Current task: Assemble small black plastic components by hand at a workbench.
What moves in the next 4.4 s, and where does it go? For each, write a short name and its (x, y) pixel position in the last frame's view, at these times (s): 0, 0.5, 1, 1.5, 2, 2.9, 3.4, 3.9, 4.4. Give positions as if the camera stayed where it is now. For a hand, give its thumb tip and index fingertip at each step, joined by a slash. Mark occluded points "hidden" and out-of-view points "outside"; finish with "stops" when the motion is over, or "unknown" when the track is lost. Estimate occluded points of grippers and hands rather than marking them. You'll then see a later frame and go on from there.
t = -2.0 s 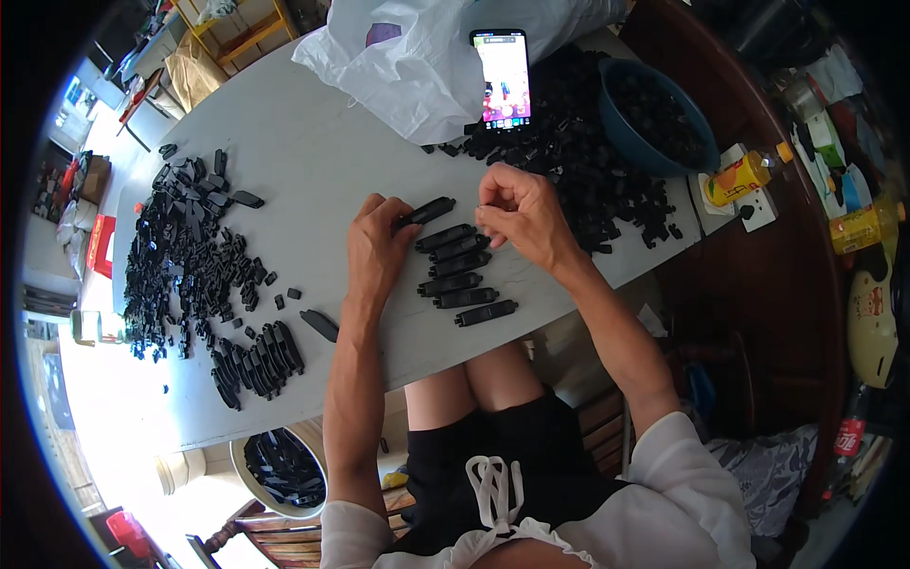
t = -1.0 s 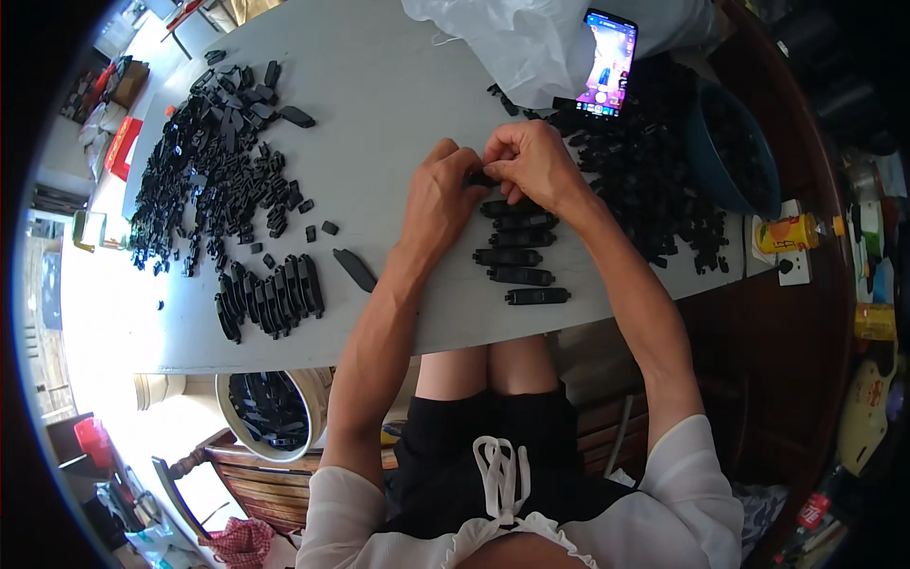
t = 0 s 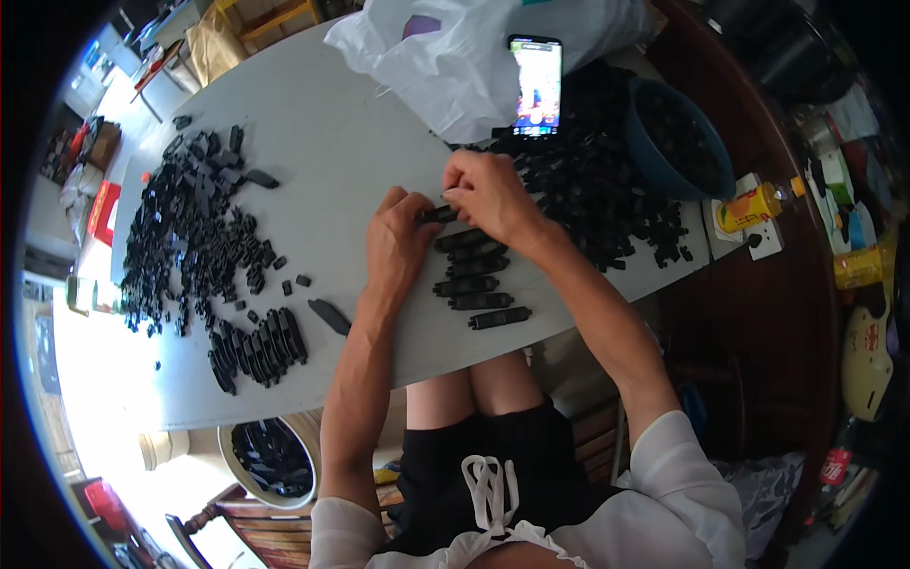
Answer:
long black plastic casing: (439, 215) (438, 217) (440, 217) (447, 217) (460, 230) stops
long black plastic casing: (331, 317) (331, 317) (331, 317) (331, 317) (339, 319) (418, 176) (444, 194) (453, 198) (455, 198)
small black plastic clip: hidden hidden hidden hidden hidden hidden (530, 219) (493, 196) (467, 191)
left hand: (435, 227)/(430, 209) (439, 227)/(434, 206) (439, 227)/(434, 208) (413, 232)/(410, 207) (318, 317)/(332, 291) (417, 171)/(419, 161) (435, 202)/(436, 181) (442, 211)/(437, 189) (450, 210)/(442, 191)
right hand: (451, 191)/(456, 188) (442, 206)/(446, 205) (446, 211)/(447, 199) (450, 199)/(451, 197) (514, 201)/(513, 194) (546, 234)/(551, 228) (545, 233)/(542, 233) (498, 181)/(493, 181) (466, 182)/(473, 181)

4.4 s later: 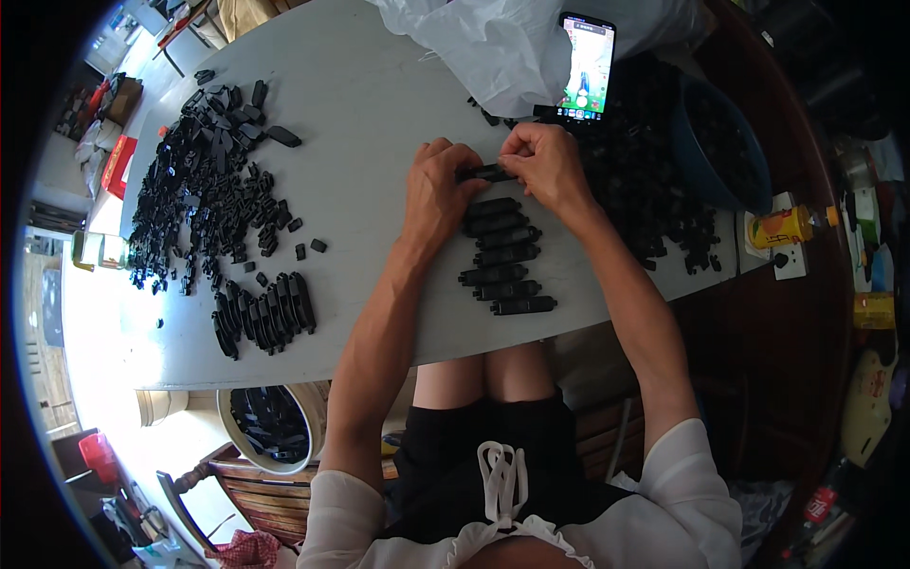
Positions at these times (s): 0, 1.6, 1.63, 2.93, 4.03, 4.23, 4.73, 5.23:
small black plastic clip: hidden hidden hidden (558, 173) (503, 163) (503, 165) hidden hidden
right hand: (501, 158)/(508, 158) (552, 165)/(558, 165) (575, 166)/(581, 168) (565, 201)/(567, 197) (506, 168)/(508, 154) (505, 173)/(508, 158) (506, 176)/(511, 163) (504, 179)/(511, 169)

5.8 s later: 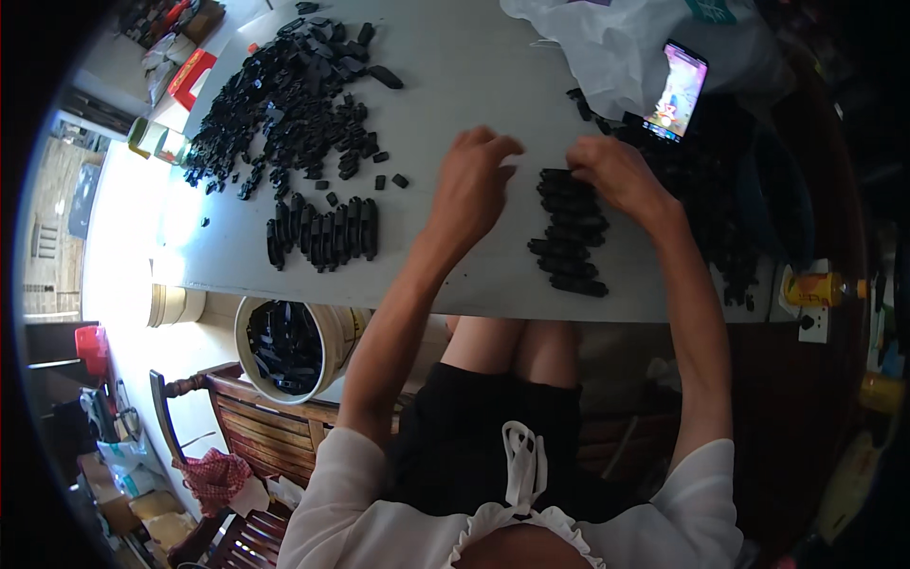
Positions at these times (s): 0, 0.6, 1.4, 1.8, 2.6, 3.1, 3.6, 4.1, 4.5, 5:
row of black plastic casings: (572, 233) (564, 237) (535, 236) (512, 233) (463, 223) (425, 228) stops
handful of black plastic casings: (338, 57) (338, 57) (338, 57) (338, 57) (338, 57) (338, 57) (357, 61) (399, 74) (485, 101) (537, 137)
left hand: (512, 175)/(521, 155) (540, 285)/(558, 273) (505, 295)/(495, 242) (493, 273)/(476, 209) (471, 253)/(452, 194) (380, 191)/(360, 139) (369, 29)/(352, 22) (428, 47)/(417, 39) (518, 86)/(503, 68) (559, 112)/(566, 95)
right hand: (583, 172)/(586, 163) (572, 197)/(575, 171) (569, 228)/(588, 209) (556, 222)/(582, 209) (501, 246)/(529, 221) (477, 234)/(493, 197) (494, 270)/(494, 243) (490, 255)/(490, 235) (572, 268)/(573, 257) (633, 180)/(636, 175)

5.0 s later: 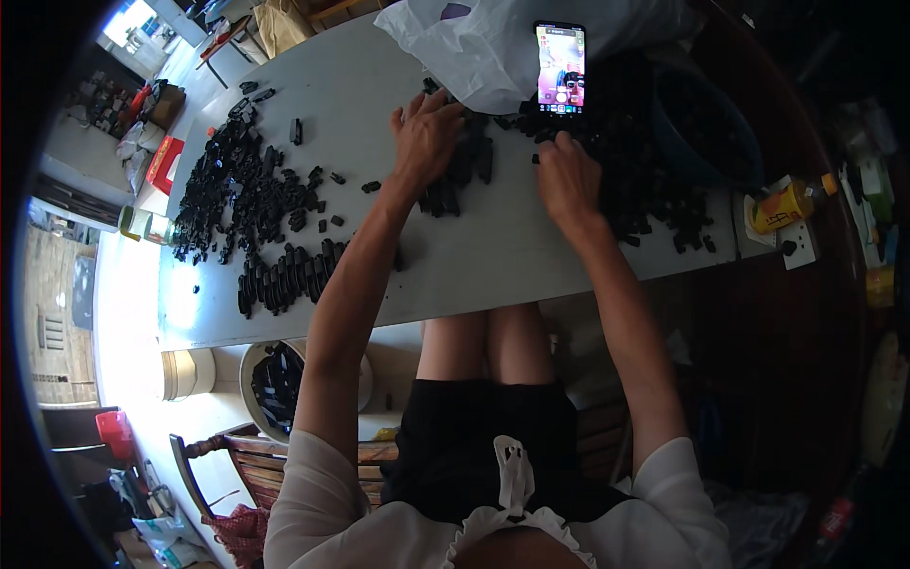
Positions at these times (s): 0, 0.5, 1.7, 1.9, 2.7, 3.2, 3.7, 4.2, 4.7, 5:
long black plastic casing: hidden hidden (507, 236) (509, 248) (510, 254) (508, 259) (504, 260) (507, 265) (498, 259) (508, 259)
small black plastic clip: hidden hidden (525, 253) (530, 249) (547, 230) (522, 254) hidden hidden hidden hidden
left hand: (462, 125)/(466, 108) (492, 171)/(495, 161) (507, 248)/(503, 218) (506, 250)/(497, 227) (498, 265)/(495, 244) (504, 269)/(498, 249) unknown
right hand: (548, 164)/(549, 158) (547, 206)/(546, 200) (529, 261)/(533, 247) (525, 265)/(529, 251) (546, 237)/(552, 226) (527, 256)/(524, 242) (529, 258)/(525, 248) (523, 257)/(527, 258) (519, 254)/(519, 256) (586, 215)/(585, 216)

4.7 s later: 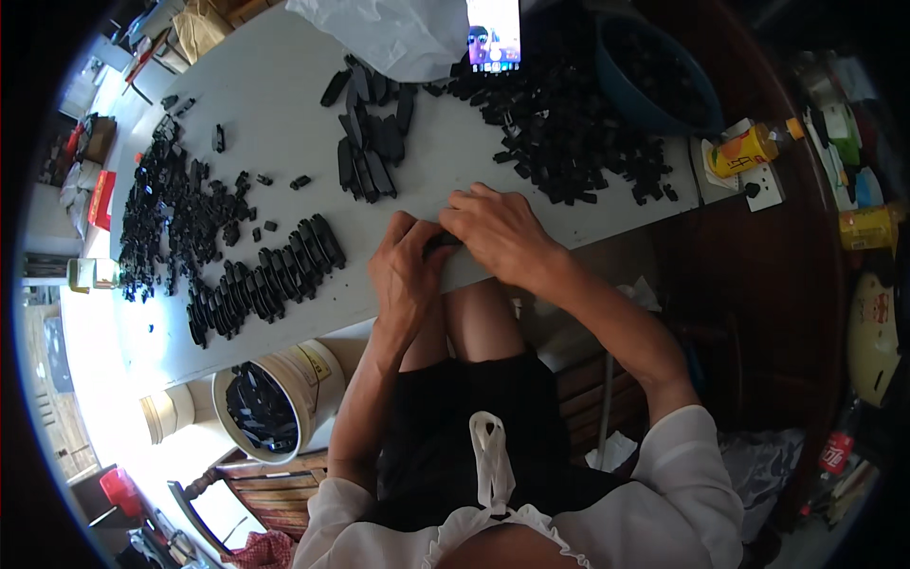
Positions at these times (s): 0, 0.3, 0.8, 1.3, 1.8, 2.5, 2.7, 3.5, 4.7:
long black plastic casing: (445, 240) (456, 240) (456, 241) (452, 241) (439, 246) (429, 249) (427, 248) (432, 257) (432, 257)
small black plastic clip: hidden hidden hidden (503, 258) (462, 238) hidden hidden hidden hidden
left hand: (448, 253)/(442, 234) (447, 252)/(436, 234) (445, 254)/(435, 235) (438, 256)/(430, 232) (434, 256)/(424, 234) (440, 253)/(431, 237) (438, 254)/(427, 237) (405, 220)/(414, 189) (423, 224)/(415, 206)
right hand: (467, 231)/(468, 233) (534, 178)/(534, 180) (516, 188)/(515, 189) (511, 270)/(517, 275) (464, 239)/(468, 240) (449, 235)/(457, 225) (449, 235)/(457, 222) (465, 208)/(467, 200) (448, 207)/(447, 191)

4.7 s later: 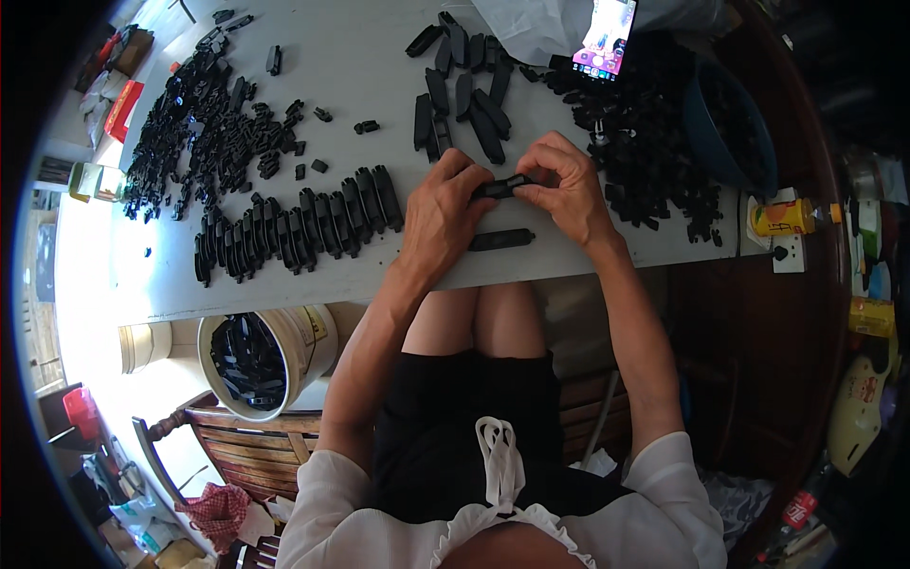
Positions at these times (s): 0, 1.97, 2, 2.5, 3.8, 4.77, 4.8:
long black plastic casing: (499, 188) (496, 195) (497, 194) (495, 192) (494, 212) (490, 222) (490, 222)
long black plastic casing: hidden (439, 137) (439, 137) (439, 137) (439, 137) (495, 166) (497, 168)
small black plastic clip: hidden (576, 120) (575, 119) (551, 135) hidden hidden hidden
left hand: (489, 203)/(487, 182) (478, 209)/(477, 185) (478, 209)/(477, 185) (476, 208)/(474, 180) (468, 221)/(470, 198) (471, 183)/(478, 154) (472, 183)/(479, 156)
right hand: (518, 193)/(524, 176) (583, 156)/(583, 150) (579, 153)/(579, 149) (556, 126)/(555, 129) (486, 181)/(504, 174) (596, 182)/(594, 176) (591, 184)/(590, 178)

